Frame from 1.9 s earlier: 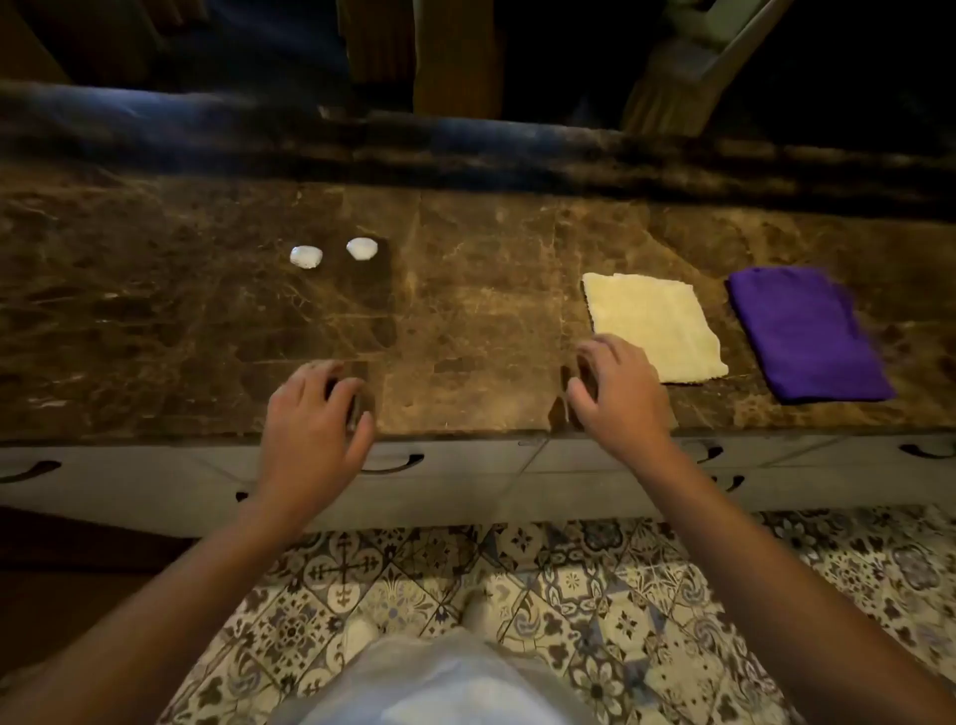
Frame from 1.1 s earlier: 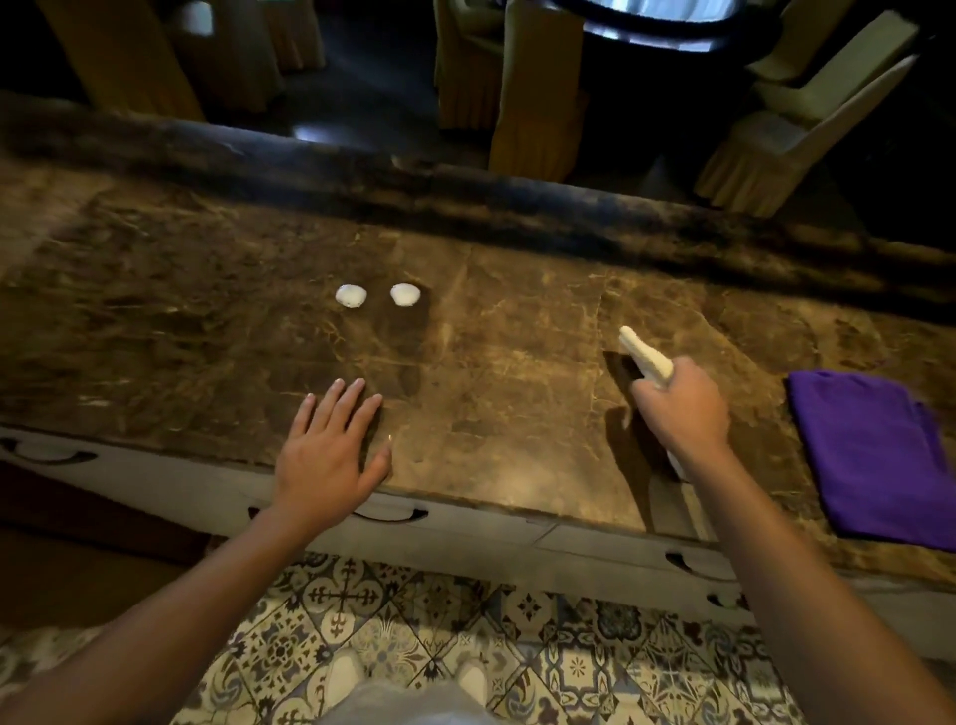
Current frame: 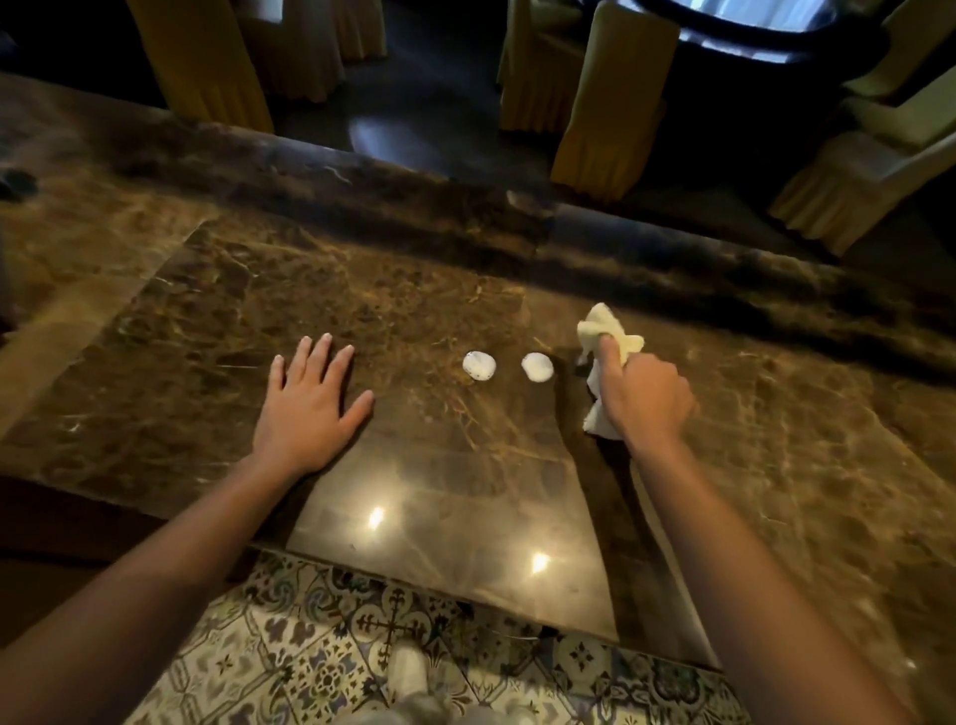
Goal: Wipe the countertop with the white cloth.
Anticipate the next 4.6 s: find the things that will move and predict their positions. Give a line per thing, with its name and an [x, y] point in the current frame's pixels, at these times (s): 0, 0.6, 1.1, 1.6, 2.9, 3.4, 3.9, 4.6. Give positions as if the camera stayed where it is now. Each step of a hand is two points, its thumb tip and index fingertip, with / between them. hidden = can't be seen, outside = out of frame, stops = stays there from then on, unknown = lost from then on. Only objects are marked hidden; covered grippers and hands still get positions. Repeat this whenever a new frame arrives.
pale yellowish-white cloth: [602, 366] [583, 368] [488, 287] [555, 336] [498, 499] [443, 478] [719, 510] [471, 452]
left hand: [367, 390]/[344, 347] [323, 366]/[302, 329] [321, 363]/[300, 325] [322, 362]/[300, 323] [337, 380]/[302, 340] stops
right hand: [613, 336]/[619, 387] [540, 368]/[571, 342] [465, 293]/[462, 276] [521, 346]/[537, 318] [460, 537]/[456, 482] [400, 507]/[410, 451] [676, 492]/[694, 472] [514, 470]/[500, 431]

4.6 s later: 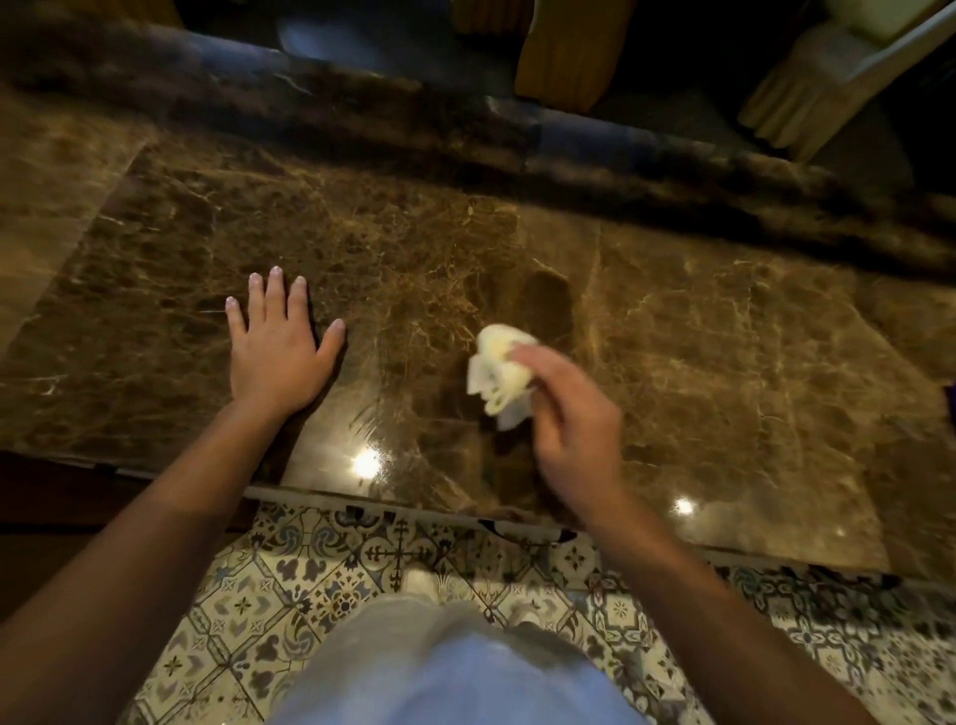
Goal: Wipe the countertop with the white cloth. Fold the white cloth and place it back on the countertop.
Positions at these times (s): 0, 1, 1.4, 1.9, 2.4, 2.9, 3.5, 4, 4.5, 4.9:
pale yellowish-white cloth: [502, 374] [400, 465] [412, 398] [515, 441] [679, 484] outside outside [954, 445] outside outside
left hand: [336, 320]/[292, 280] [318, 335]/[291, 292] [358, 331]/[435, 413] [454, 363]/[505, 360] [616, 458]/[602, 432] [844, 449]/[834, 459] [911, 469]/[913, 475] [862, 429]/[835, 425] [840, 444]/[826, 460] [849, 450]/[794, 462]
right hand: [540, 389]/[523, 352] [423, 442]/[399, 425] [448, 395]/[421, 373] [593, 377]/[554, 377] [679, 461]/[674, 433] outside/[943, 514] outside [944, 421]/[930, 420] [952, 449]/outside [954, 478]/outside

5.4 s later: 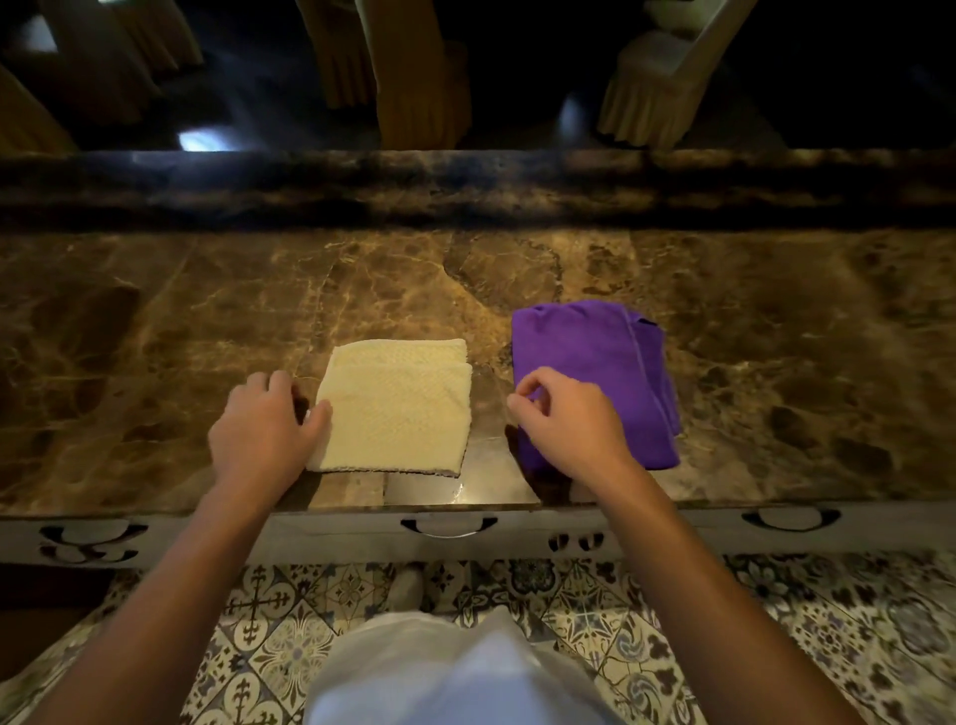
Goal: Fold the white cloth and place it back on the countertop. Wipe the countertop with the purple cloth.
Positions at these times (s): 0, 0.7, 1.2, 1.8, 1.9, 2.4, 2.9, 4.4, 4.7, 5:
purple cloth: [596, 378] [587, 381] [595, 395] [558, 438] [532, 444] [278, 460] [75, 406] outside [194, 320] [51, 291]
left hand: [328, 401]/[294, 398] [559, 366]/[525, 390] [580, 362]/[567, 389] [538, 404]/[545, 405] [503, 421]/[515, 418] [182, 441]/[227, 451] outside/[4, 392] outside outside outside
right hand: [515, 393]/[520, 397] [622, 376]/[661, 376] [617, 372]/[618, 372] [596, 387]/[577, 400] [568, 391]/[549, 405] [301, 418]/[291, 432] [85, 368]/[92, 398] outside [109, 338]/[158, 300] outside

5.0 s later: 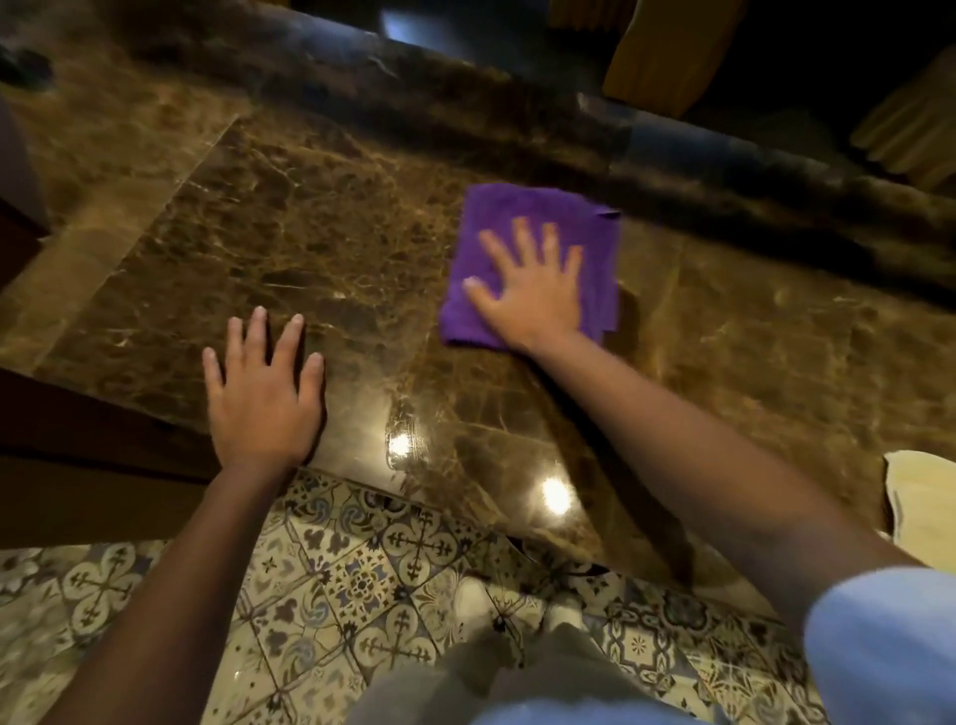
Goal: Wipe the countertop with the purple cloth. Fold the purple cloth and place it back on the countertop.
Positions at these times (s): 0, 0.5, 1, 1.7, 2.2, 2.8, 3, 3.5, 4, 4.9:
purple cloth: [532, 266] [781, 501] [540, 331] [516, 327] [457, 465] [466, 490] [472, 499] [666, 599] outside outside
left hand: [311, 353]/[287, 317] [353, 387]/[330, 344] [338, 385]/[304, 342] [272, 392]/[245, 349] [283, 402]/[233, 371] [423, 489]/[417, 513] [439, 491]/[441, 489] [608, 549]/[612, 537] outside outside
right hand: [471, 285]/[491, 240] [704, 503]/[726, 450] [475, 356]/[489, 302] [447, 347]/[466, 296] [412, 526]/[403, 477] [485, 461]/[553, 436] [477, 485]/[535, 490] [762, 575]/[703, 584] outside outside

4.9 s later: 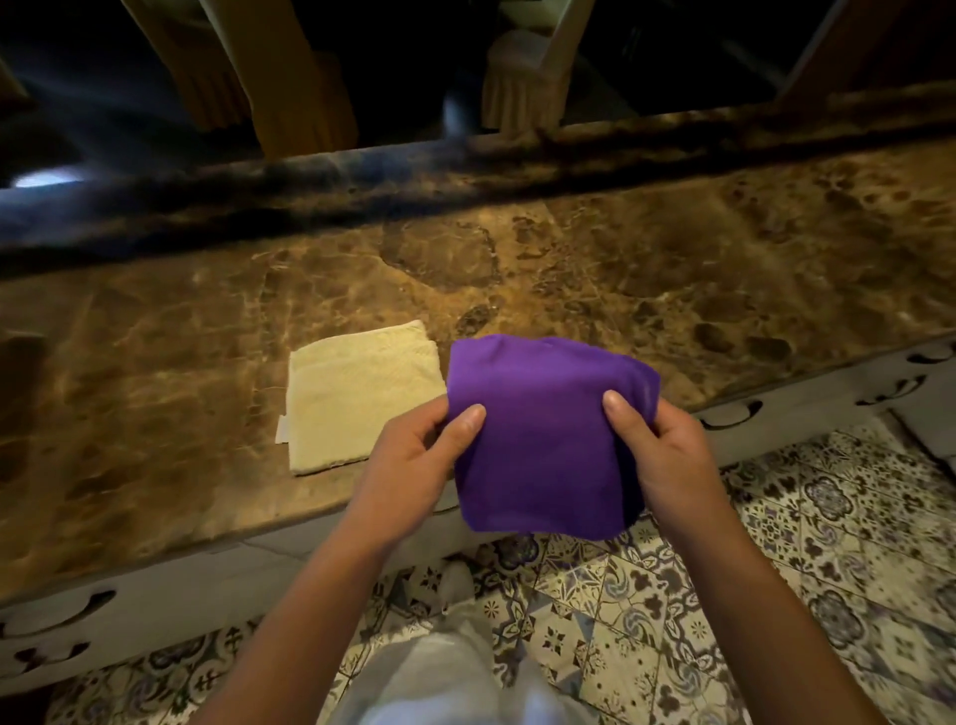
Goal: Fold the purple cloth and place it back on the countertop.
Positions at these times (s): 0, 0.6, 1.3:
purple cloth: [550, 433] [528, 343] [538, 355]
left hand: [477, 405]/[491, 410] [473, 319]/[480, 344] [484, 343]/[472, 365]
right hand: [606, 396]/[589, 406] [555, 295]/[560, 327] [568, 334]/[609, 355]

